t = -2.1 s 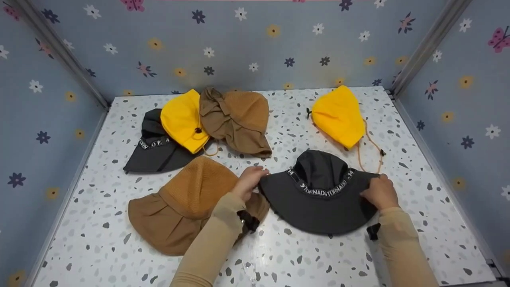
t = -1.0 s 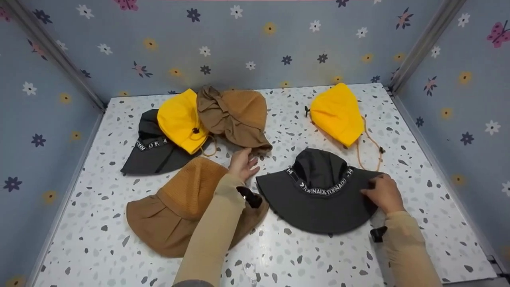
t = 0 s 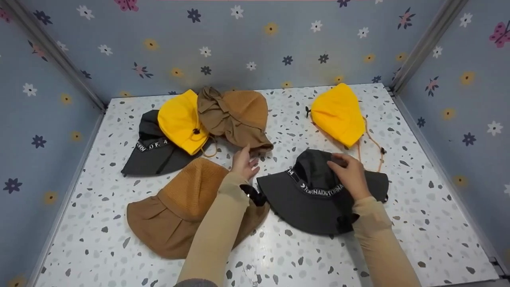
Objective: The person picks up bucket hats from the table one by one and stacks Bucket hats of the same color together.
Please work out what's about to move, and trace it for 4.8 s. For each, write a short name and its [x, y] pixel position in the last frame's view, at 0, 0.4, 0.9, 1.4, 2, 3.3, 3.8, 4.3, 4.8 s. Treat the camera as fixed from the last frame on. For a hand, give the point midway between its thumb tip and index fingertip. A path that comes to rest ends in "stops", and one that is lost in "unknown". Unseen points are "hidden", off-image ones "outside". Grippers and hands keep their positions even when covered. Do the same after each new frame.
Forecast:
brown bucket hat with bow: [235, 118] [239, 120] [245, 123] [253, 132] [265, 131] [274, 137] [270, 135] [272, 132] [277, 134]
left hand: [242, 142] [246, 142] [250, 144] [261, 147] [267, 144] [261, 142] [263, 145] [267, 143] [264, 141]
right hand: [324, 154] [310, 147] [296, 145] [285, 143] [289, 147] [304, 149] [303, 144] [298, 140] [297, 145]

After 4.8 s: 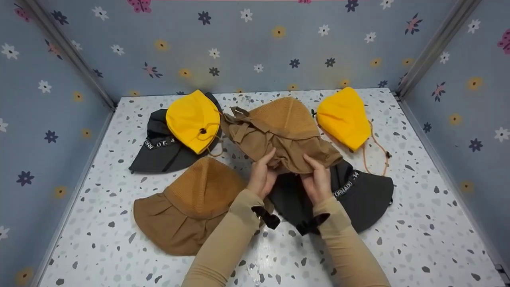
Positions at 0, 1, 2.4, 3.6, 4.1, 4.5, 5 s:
brown bucket hat with bow: [283, 135] [286, 136] [280, 135] [271, 144] [258, 146] [251, 152] [230, 170]
left hand: [270, 141] [247, 133] [230, 131] [212, 132] [189, 132] [177, 136] [167, 150]
right hand: [303, 146] [308, 149] [313, 147] [309, 150] [311, 144] [302, 150] [279, 162]

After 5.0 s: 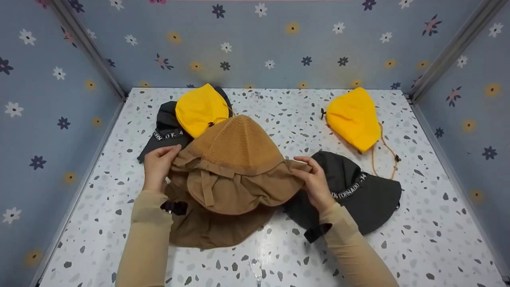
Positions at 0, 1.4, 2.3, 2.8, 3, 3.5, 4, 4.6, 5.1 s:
brown bucket hat with bow: [237, 165] [213, 194] [212, 197] [212, 193] [212, 195] [213, 198] stops
left hand: [175, 142] [161, 179] [164, 176] [178, 170] [177, 171] [202, 169] [205, 173] [208, 176] [208, 176]
right hand: [287, 160] [257, 182] [255, 181] [241, 178] [237, 182] [234, 184] [234, 187] unknown

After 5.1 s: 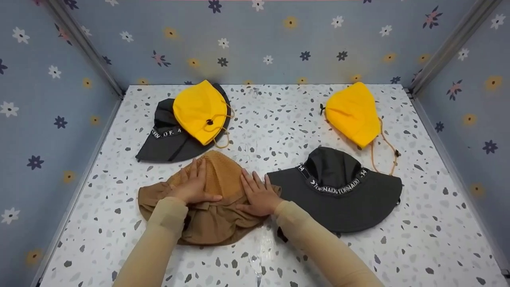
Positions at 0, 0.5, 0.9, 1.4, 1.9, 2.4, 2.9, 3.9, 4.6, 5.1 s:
yellow bucket hat with cord: [200, 111] [200, 111] [200, 111] [200, 111] [200, 111] [200, 111] [197, 114] [216, 109] [252, 112] [267, 116]

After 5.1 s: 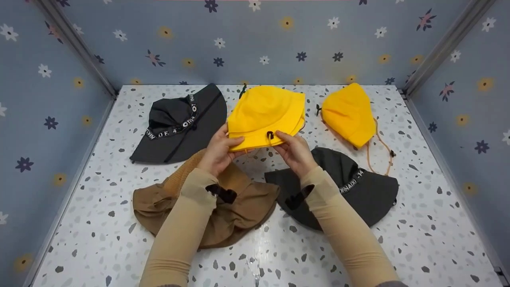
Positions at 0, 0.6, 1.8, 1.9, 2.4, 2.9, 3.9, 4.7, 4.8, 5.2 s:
yellow bucket hat with cord: [265, 116] [274, 114] [282, 115] [281, 115] [274, 113] [273, 115] [271, 117] [272, 114] [271, 118] [267, 132]
left hand: [237, 125] [240, 120] [249, 120] [248, 119] [241, 116] [234, 118] [227, 121] [224, 112] [224, 116] [221, 127]
right hand: [271, 126] [277, 123] [273, 129] [273, 128] [287, 120] [296, 119] [303, 120] [305, 115] [303, 119] [299, 130]

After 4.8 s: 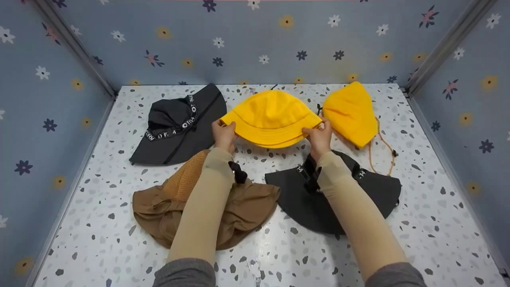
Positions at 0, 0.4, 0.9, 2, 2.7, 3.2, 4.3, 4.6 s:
yellow bucket hat with cord: [271, 118] [267, 132] stops
yellow bucket hat with cord: [351, 113] [351, 113] [351, 113] [351, 113] [352, 114] [351, 113] [343, 113] [339, 112]
left hand: [224, 116] [220, 127] [221, 127] [231, 127] [244, 121] [267, 122] [278, 128] [278, 127]
right hand: [304, 119] [300, 130] [300, 128] [313, 124] [363, 126] [361, 135] [338, 125] [330, 120]

